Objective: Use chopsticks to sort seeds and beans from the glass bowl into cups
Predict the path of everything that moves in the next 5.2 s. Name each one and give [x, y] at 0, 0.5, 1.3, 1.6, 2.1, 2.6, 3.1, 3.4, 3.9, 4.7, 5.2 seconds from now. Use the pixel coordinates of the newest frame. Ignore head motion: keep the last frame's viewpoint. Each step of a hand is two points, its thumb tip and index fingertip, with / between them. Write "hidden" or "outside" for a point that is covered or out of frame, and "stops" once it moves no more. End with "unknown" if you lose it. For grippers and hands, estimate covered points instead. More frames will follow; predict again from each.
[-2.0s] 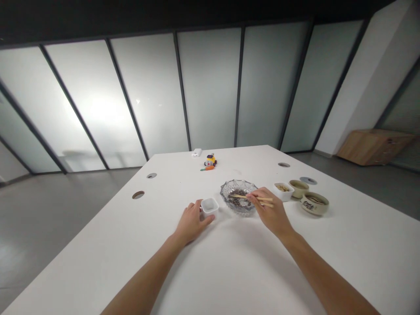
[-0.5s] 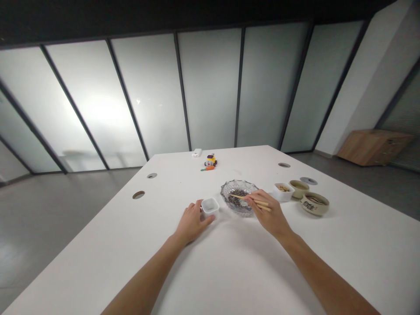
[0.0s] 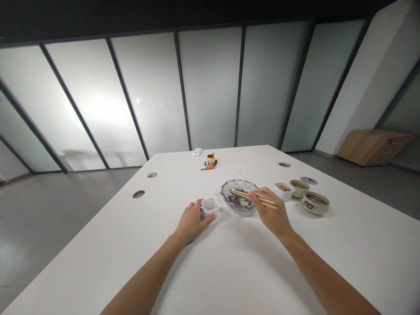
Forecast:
left hand: [212, 217]/[206, 206] [212, 216]/[206, 207] [212, 216]/[206, 206] [212, 216]/[206, 206] [212, 217]/[206, 206] [212, 217]/[206, 206] [212, 217]/[206, 206] [213, 215]/[207, 208] [213, 213]/[205, 213] stops
right hand: [250, 193]/[247, 199] [257, 188]/[249, 195] [250, 192]/[248, 198] [253, 192]/[248, 196] [251, 192]/[248, 197] [254, 190]/[251, 197] [252, 190]/[249, 191] [254, 191]/[252, 196] [253, 194]/[249, 201] [256, 194]/[250, 202] [250, 197]/[249, 205]

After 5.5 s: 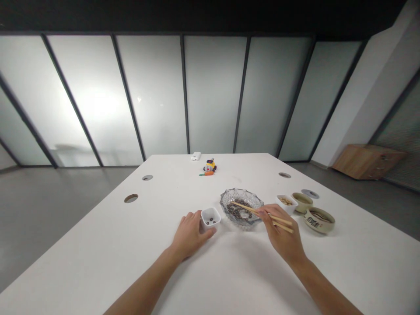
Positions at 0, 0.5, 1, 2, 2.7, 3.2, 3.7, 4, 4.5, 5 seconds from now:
pair of wooden chopsticks: [261, 214] [260, 216] [262, 214] [270, 213] [270, 214] [270, 214] [272, 215] [272, 217] [270, 215] [265, 219]
right hand: [260, 209]/[254, 214] [257, 210]/[252, 216] [265, 207]/[256, 213] [268, 205]/[267, 215] [265, 207]/[264, 214] [266, 208]/[266, 219] [269, 208]/[265, 216] [265, 210]/[264, 220] [265, 209]/[262, 217] [271, 209]/[260, 217]

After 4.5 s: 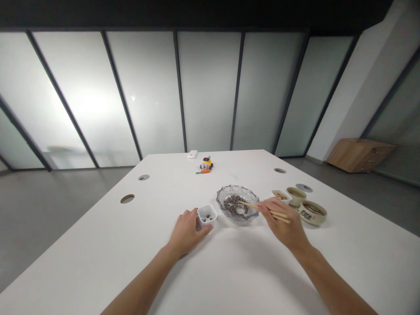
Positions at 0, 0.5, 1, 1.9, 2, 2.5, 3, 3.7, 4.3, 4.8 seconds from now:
pair of wooden chopsticks: [264, 210] [259, 215] [264, 208] [268, 201] [259, 197] [272, 202] [270, 206] [265, 208] [265, 206] [267, 204]
right hand: [259, 205]/[257, 213] [265, 204]/[254, 212] [262, 202]/[258, 204] [267, 182]/[261, 191] [252, 178]/[253, 192] [272, 187]/[268, 199] [262, 198]/[262, 207] [256, 202]/[256, 208] [258, 201]/[256, 207] [261, 199]/[259, 204]

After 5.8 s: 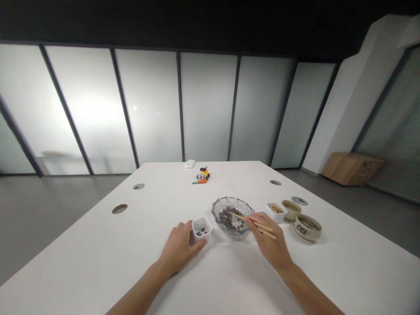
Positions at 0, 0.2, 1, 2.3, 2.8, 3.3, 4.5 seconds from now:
pair of wooden chopsticks: [252, 223] [252, 222] [263, 223] [250, 225] [245, 225] [249, 223] [254, 219]
right hand: [246, 218]/[244, 223] [246, 218]/[244, 223] [256, 216]/[250, 220] [244, 220]/[241, 224] [241, 223]/[238, 225] [244, 220]/[241, 224] [255, 214]/[249, 219]

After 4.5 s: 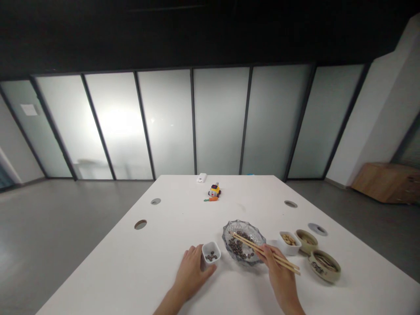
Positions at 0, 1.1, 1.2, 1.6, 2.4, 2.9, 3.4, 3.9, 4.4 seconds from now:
pair of wooden chopsticks: [264, 251] [270, 268] [268, 262] [259, 259] [257, 236] [263, 245] [260, 247] [260, 246] [257, 245]
small white square cup: [211, 254] [211, 256] [211, 255] [210, 257] [221, 255] stops
left hand: [211, 267]/[207, 257] [210, 269]/[207, 259] [210, 268]/[207, 260] [210, 270]/[207, 261] [219, 270]/[215, 260] stops
right hand: [266, 247]/[260, 249] [265, 260]/[262, 267] [262, 257]/[259, 264] [253, 253]/[250, 260] [252, 226]/[257, 244] [256, 237]/[255, 247] [253, 241]/[253, 249] stops

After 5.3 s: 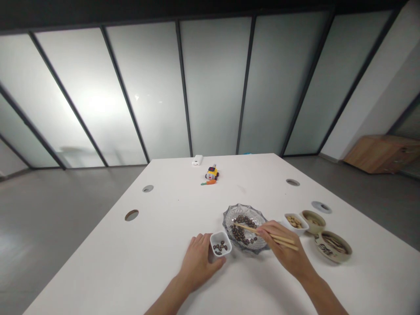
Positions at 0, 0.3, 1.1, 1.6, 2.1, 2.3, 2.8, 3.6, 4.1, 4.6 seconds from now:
right hand: [259, 229]/[256, 234] [263, 227]/[259, 233] [260, 228]/[257, 234] [261, 228]/[259, 235] [257, 231]/[256, 237] [257, 231]/[255, 237] [255, 232]/[253, 238] [256, 232]/[254, 237] [270, 225]/[262, 234] [257, 229]/[254, 232]

